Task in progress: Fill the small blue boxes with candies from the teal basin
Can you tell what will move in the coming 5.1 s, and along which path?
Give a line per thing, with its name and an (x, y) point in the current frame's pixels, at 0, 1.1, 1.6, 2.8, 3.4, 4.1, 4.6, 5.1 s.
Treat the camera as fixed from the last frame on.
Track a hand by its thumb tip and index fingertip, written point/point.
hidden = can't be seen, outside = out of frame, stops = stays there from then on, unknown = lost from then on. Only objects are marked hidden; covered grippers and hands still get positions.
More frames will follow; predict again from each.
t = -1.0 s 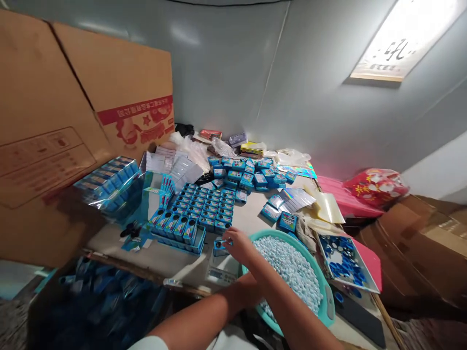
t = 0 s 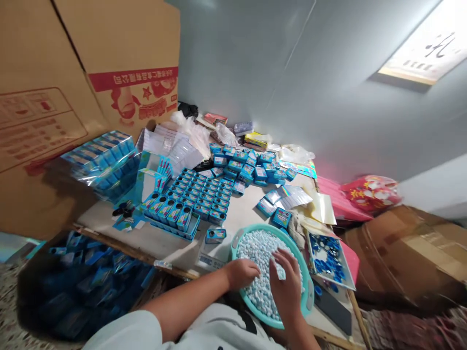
small blue candy box: (215, 234) (215, 234) (215, 234) (215, 234) (215, 234) (198, 214) (190, 217) (196, 218)
right hand: (271, 263)/(269, 255) (270, 297)/(267, 290) (269, 303)/(265, 294) (262, 303)/(260, 293) (231, 267)/(224, 248) (199, 209)/(198, 205) (193, 209)/(193, 208) (202, 206)/(201, 205)

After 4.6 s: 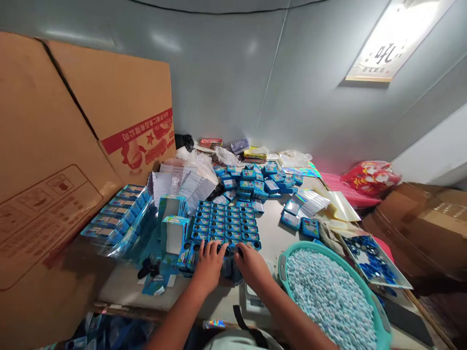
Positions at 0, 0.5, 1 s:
right hand: (237, 251)/(234, 250) (244, 245)/(240, 242) (231, 247)/(228, 245)

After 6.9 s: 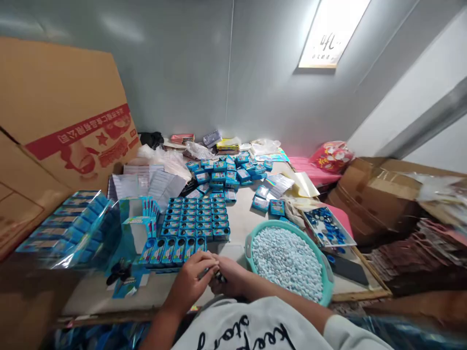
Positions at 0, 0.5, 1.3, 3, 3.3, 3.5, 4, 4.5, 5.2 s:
handful of dark blue caps: (218, 277) (227, 266) (222, 267) (221, 268) (223, 267) (227, 267) (227, 268) (226, 266) (223, 256)
left hand: (215, 268)/(220, 264) (170, 244)/(172, 246) (172, 252)/(167, 244) (222, 269)/(227, 261) (223, 263)/(227, 260) (204, 250)/(210, 246) (169, 245)/(170, 234) (180, 237)/(171, 236) (200, 256)/(203, 249)

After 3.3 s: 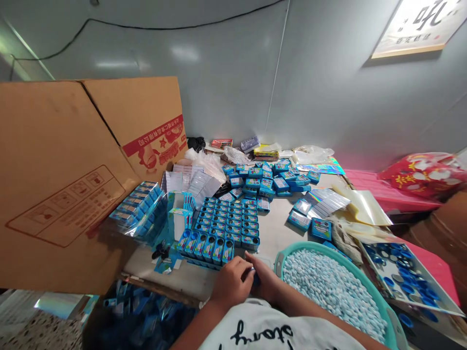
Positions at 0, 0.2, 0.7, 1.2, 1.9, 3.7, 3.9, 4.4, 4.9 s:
handful of dark blue caps: (250, 274) (254, 276) (254, 277) (253, 275) (251, 263) hidden hidden hidden hidden
left hand: (250, 271)/(255, 269) (233, 251)/(239, 249) (202, 238)/(203, 228) (212, 233)/(205, 231) (229, 256)/(232, 250) (217, 227)/(218, 226) (214, 234)/(216, 233) (215, 239)/(216, 241) unknown
right hand: (244, 253)/(244, 266) (242, 255)/(247, 266) (242, 255)/(247, 267) (241, 255)/(248, 267) (246, 242)/(246, 254) (230, 239)/(220, 230) (225, 237)/(217, 236) (225, 243)/(222, 237) (223, 243)/(219, 239)

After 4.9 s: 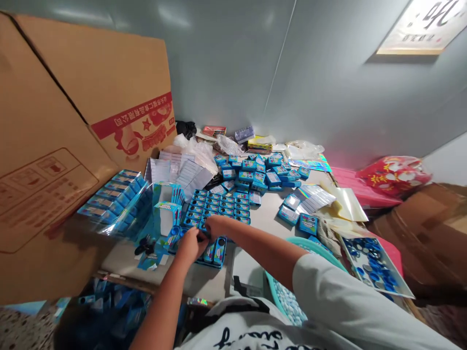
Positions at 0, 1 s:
right hand: (215, 241)/(211, 236) (231, 258)/(218, 251)

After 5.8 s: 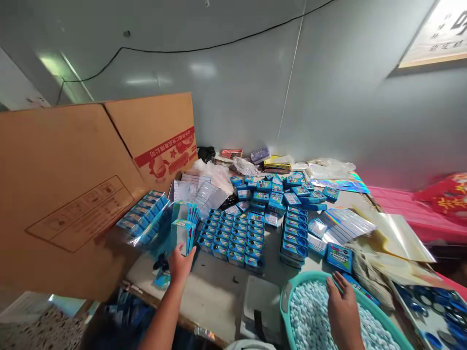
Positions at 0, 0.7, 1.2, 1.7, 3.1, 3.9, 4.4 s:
empty blue cardboard display tray: (182, 237) (170, 230) (167, 245) (210, 296) stops
small blue candy box: hidden hidden hidden hidden (264, 293) (264, 293) (271, 281)
left hand: (194, 247)/(184, 243) (182, 239)/(175, 245) (174, 258)/(173, 255) (216, 307)/(215, 294) (243, 279)/(243, 278) (241, 285)/(237, 267) (278, 291)/(273, 274)
right hand: (328, 276)/(333, 271) (324, 321)/(329, 313) (323, 330)/(320, 317) (328, 339)/(323, 324) outside outside (333, 346)/(354, 325)

